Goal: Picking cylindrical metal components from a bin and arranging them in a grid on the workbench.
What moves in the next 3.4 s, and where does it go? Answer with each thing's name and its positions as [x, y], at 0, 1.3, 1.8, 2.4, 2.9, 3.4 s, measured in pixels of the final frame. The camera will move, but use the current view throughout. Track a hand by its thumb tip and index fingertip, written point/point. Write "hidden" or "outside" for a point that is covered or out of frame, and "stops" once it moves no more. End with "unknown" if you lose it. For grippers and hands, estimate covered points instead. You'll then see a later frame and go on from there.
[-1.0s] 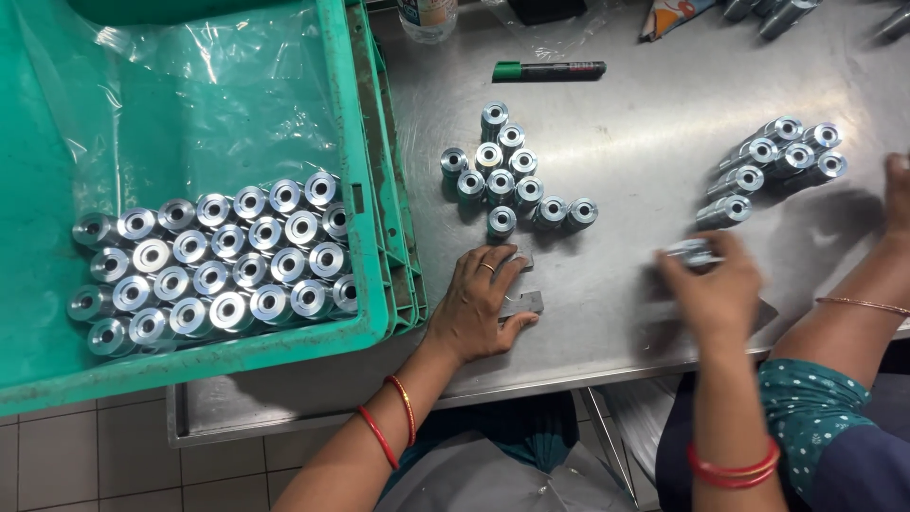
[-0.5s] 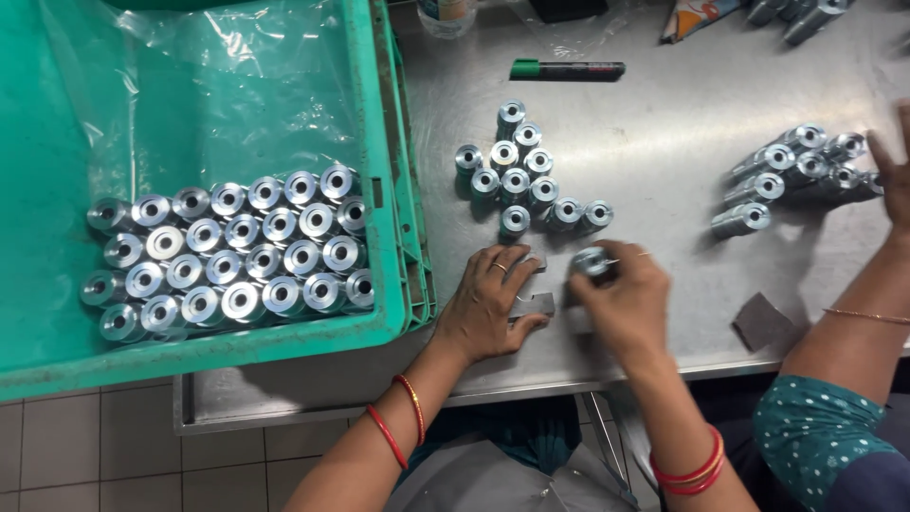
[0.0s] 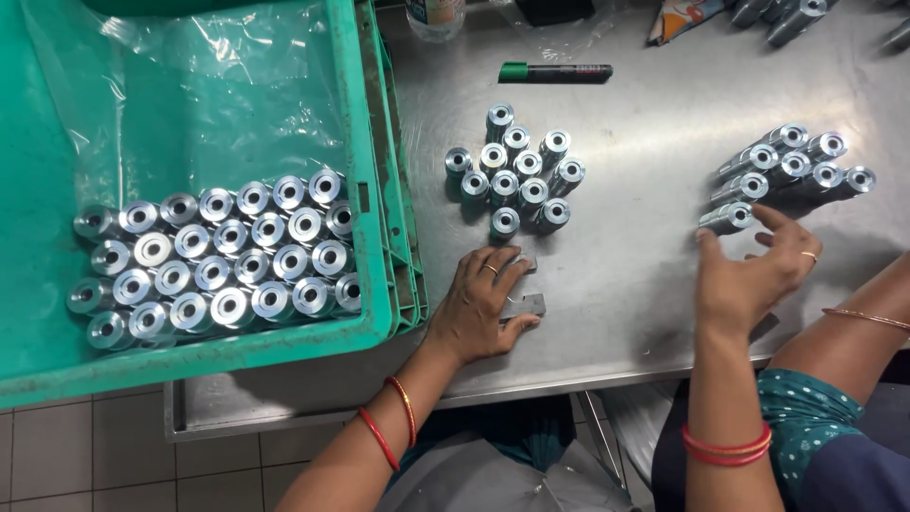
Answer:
shiny metal cylinder: [741, 188] [743, 187] [569, 269] [573, 212] [561, 210] [561, 210]
shiny metal cylinder: hidden [799, 200] [799, 200] [799, 200] [784, 206] [810, 215]
right hand: [696, 233]/[735, 208] [717, 201]/[771, 179] [558, 274]/[579, 248] [546, 243]/[585, 196] [746, 218]/[837, 189] [760, 213]/[855, 208]

